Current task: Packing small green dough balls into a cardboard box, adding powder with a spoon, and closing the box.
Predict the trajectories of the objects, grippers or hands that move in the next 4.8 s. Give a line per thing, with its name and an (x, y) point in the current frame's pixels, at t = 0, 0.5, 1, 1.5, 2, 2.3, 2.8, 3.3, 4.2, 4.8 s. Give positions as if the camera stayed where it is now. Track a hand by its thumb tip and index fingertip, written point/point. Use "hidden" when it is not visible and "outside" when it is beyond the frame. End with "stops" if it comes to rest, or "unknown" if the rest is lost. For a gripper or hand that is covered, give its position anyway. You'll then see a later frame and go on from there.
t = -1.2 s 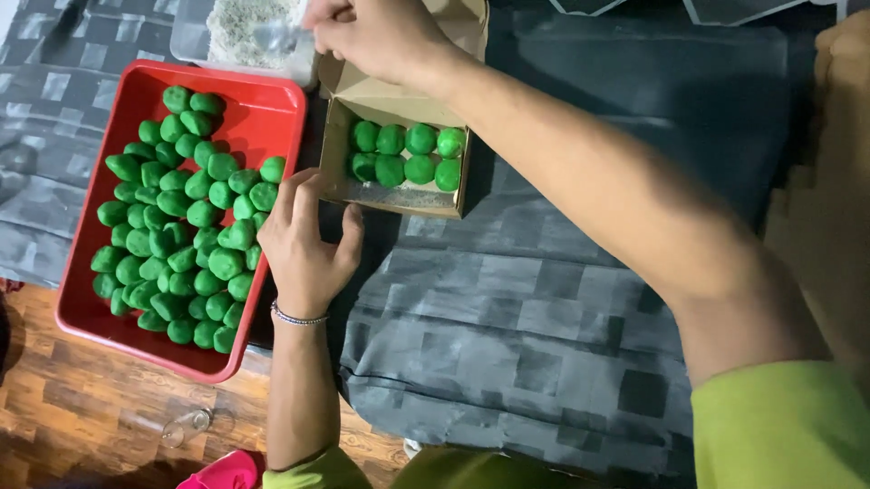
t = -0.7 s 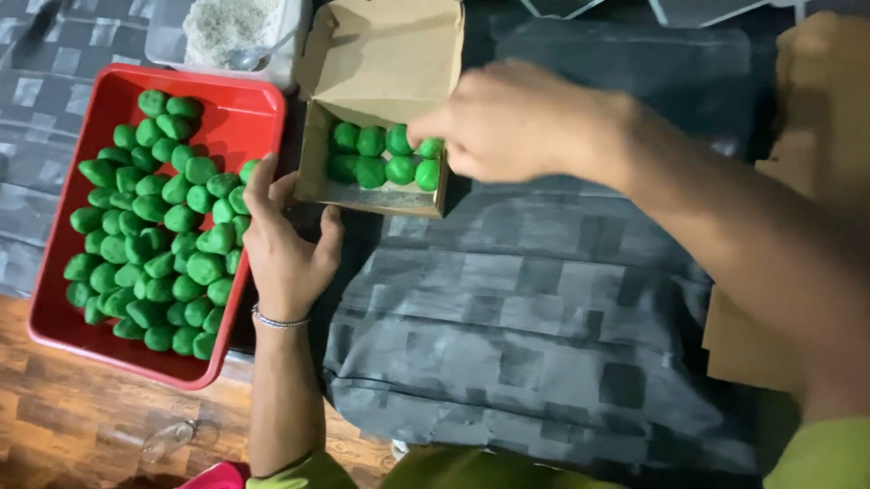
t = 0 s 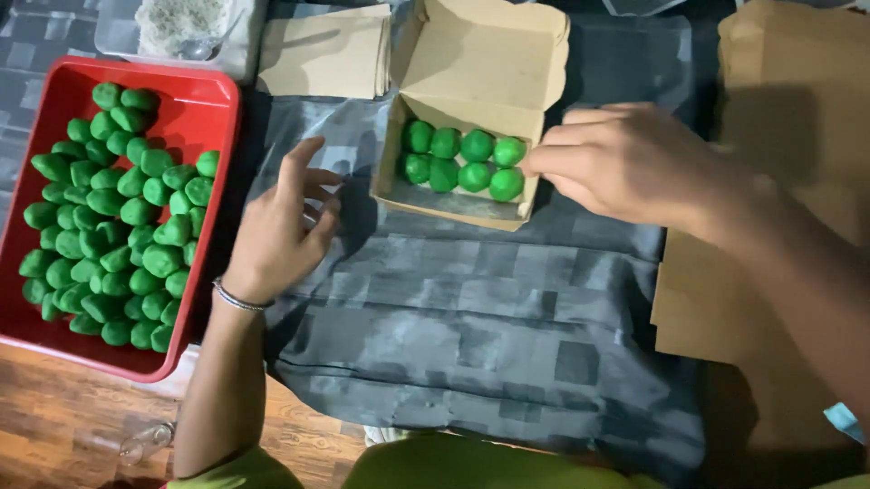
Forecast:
brown cardboard box: (469, 133) (495, 132) (500, 130) (497, 150) (495, 133) stops
left hand: (331, 208)/(320, 144) (420, 77)/(422, 101) (419, 100)/(425, 99) (406, 168)/(434, 85) (434, 200)/(446, 84) (436, 191)/(450, 94) (435, 194)/(452, 93) (426, 190)/(454, 98) (459, 163)/(463, 95) (473, 171)/(472, 89)
right hand: (543, 172)/(530, 164) (594, 113)/(617, 98) (593, 115)/(582, 103) (568, 156)/(575, 99) (551, 201)/(559, 96) (555, 183)/(563, 105) (558, 179)/(566, 123) (565, 177)/(574, 127) (567, 170)/(574, 141) (562, 172)/(573, 161)

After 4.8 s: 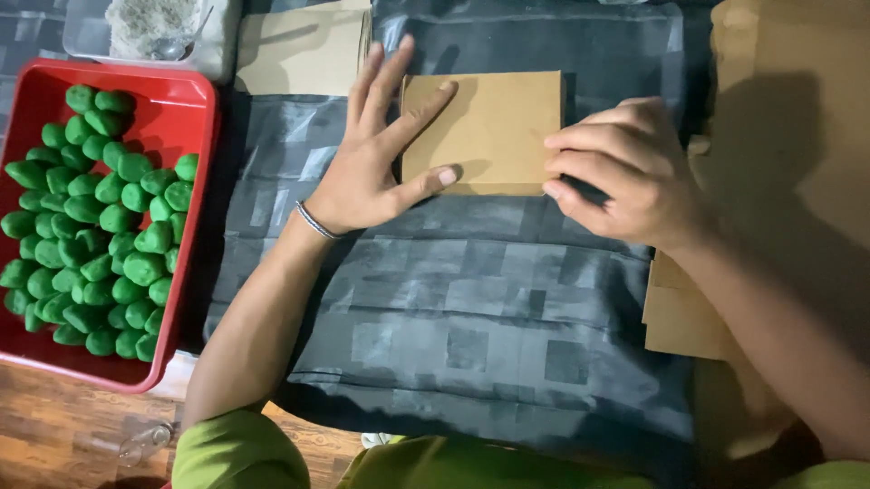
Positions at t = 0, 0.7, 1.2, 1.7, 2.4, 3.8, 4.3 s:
brown cardboard box: (481, 132) (479, 131) (481, 133) (482, 132) (482, 132) (503, 71) outside
left hand: (454, 173)/(450, 89) (439, 158)/(460, 100) (441, 160)/(462, 101) (439, 161)/(459, 100) (445, 210)/(401, 65) (464, 123)/(430, 99) outside
right hand: (545, 173)/(556, 163) (453, 169)/(482, 186) (559, 131)/(580, 170) (553, 49)/(569, 93) (549, 218)/(567, 65) (541, 170)/(590, 50) (538, 163)/(584, 45)

